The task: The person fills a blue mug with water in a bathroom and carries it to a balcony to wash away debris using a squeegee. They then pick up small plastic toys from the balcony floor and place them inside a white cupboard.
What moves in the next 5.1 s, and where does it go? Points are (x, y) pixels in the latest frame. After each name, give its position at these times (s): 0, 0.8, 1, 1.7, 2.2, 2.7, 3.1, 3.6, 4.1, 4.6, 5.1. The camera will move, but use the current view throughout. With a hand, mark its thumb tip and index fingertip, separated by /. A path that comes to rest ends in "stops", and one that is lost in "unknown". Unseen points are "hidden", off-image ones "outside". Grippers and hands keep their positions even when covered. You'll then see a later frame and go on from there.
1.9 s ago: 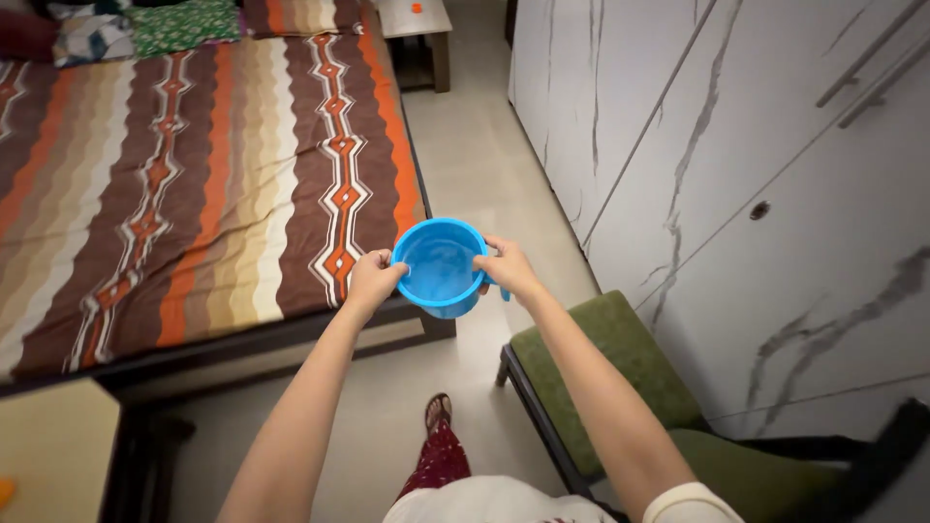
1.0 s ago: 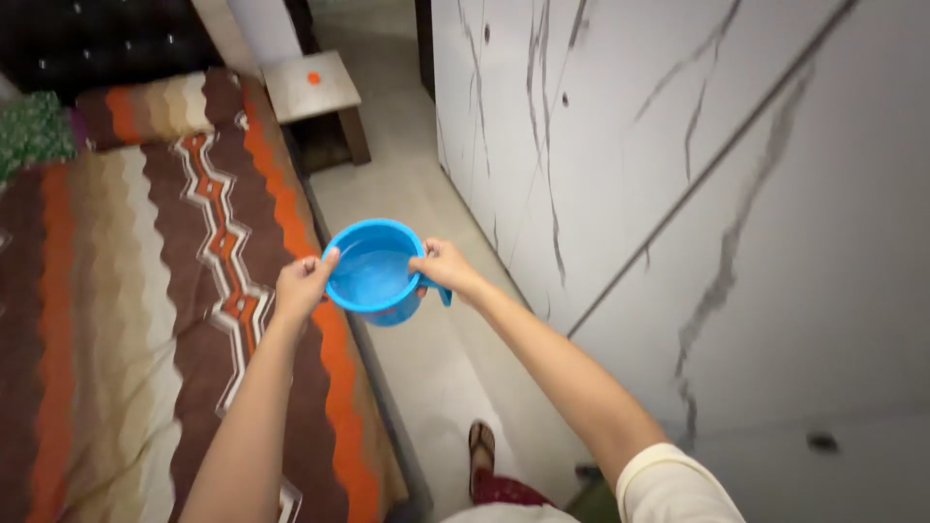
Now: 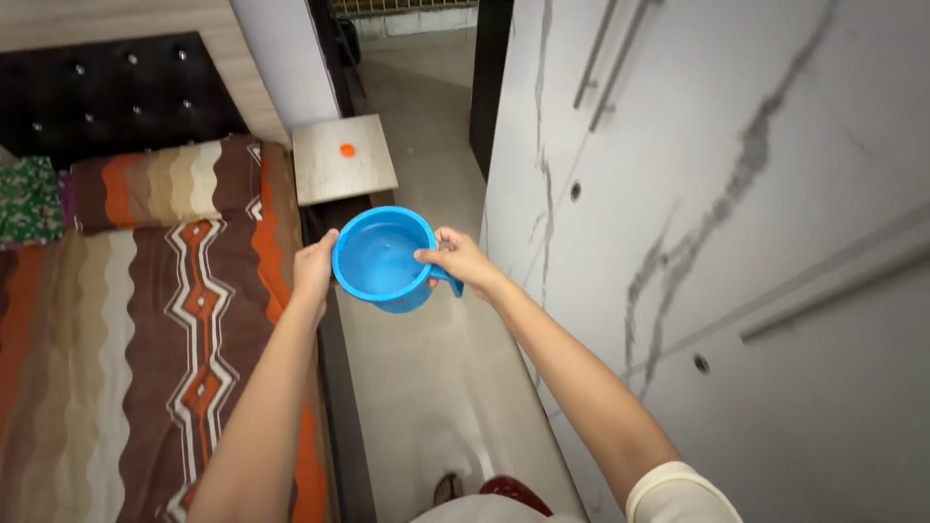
blue plastic mug: (387, 259) (383, 93) (384, 72) (404, 34) (395, 29) outside (392, 7) (416, 32) outside outside (435, 27)
left hand: (334, 233)/(345, 254) (350, 82)/(356, 99) (354, 60)/(357, 77) (357, 22)/(359, 30) (355, 20)/(349, 28) (350, 22)/(346, 29) (360, 31)/(356, 37) (358, 26)/(357, 34) (346, 0)/(344, 9) (356, 9)/(355, 18) (372, 16)/(369, 22)
right hand: (417, 256)/(431, 253) (404, 84)/(407, 84) (403, 64)/(406, 64) (417, 31)/(421, 32) (394, 22)/(396, 27) outside (402, 7)/(399, 10) (410, 23)/(415, 29) outside outside/(406, 2) (435, 22)/(435, 27)

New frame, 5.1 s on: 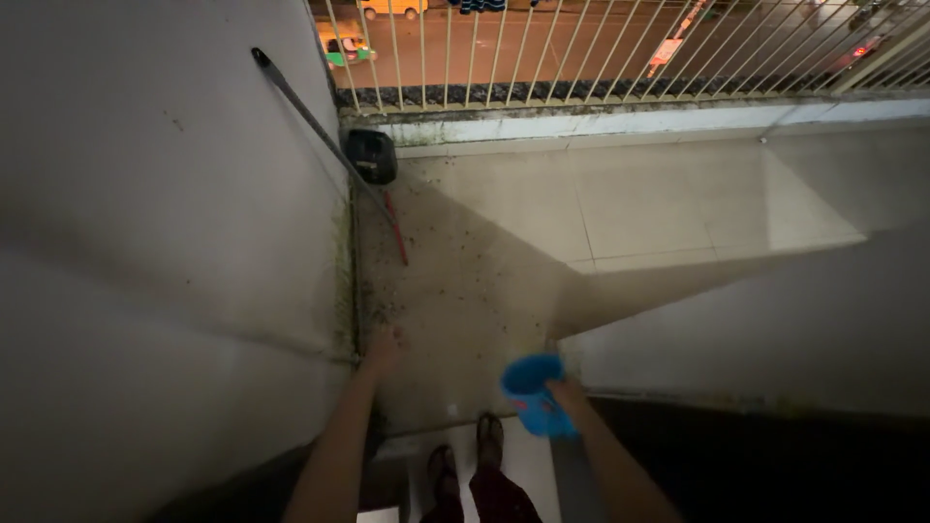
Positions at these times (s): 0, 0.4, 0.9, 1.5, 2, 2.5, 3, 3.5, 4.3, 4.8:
blue plastic mug: (539, 394) (555, 281) (564, 235) (576, 268) (515, 345) (429, 423) outside outside outside hidden
left hand: (406, 339)/(400, 331) (393, 339)/(384, 332) (438, 247)/(425, 241) (434, 277)/(424, 268) (418, 319)/(414, 306) (380, 423)/(384, 427) outside outside outside outside
right hand: (540, 381)/(538, 383) (561, 255)/(569, 259) (573, 197)/(581, 203) (576, 252)/(588, 255) (522, 302)/(535, 318) (445, 394)/(457, 398) outside outside outside unknown

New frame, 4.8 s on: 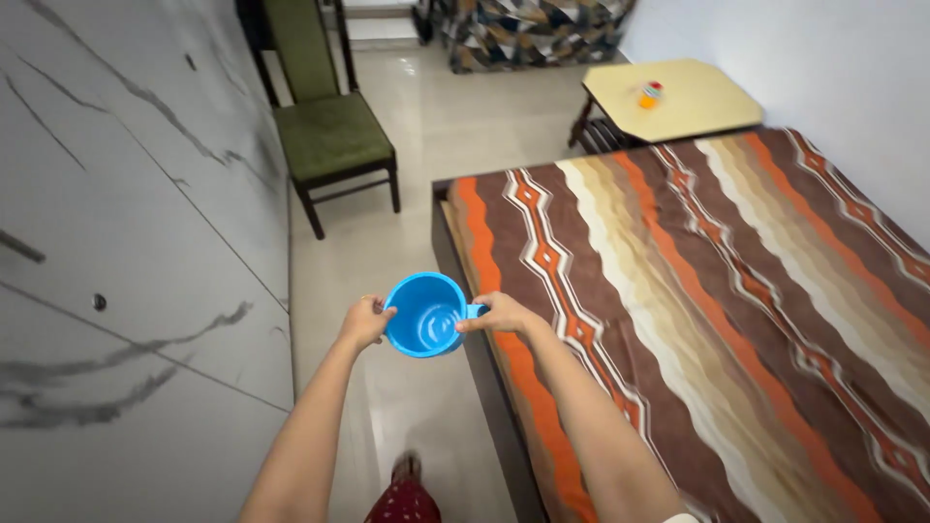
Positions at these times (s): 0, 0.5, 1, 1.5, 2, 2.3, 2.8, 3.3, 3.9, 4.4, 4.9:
blue plastic mug: (426, 314) (370, 170) (387, 60) (382, 6) outside outside outside outside outside outside outside
left hand: (395, 309)/(387, 306) (344, 168)/(337, 171) (368, 74)/(363, 84) (366, 18)/(358, 21) outside outside outside outside outside outside outside
right hand: (460, 332)/(472, 324) (401, 174)/(407, 176) (415, 67)/(420, 67) (405, 20)/(408, 22) outside outside outside outside outside outside outside

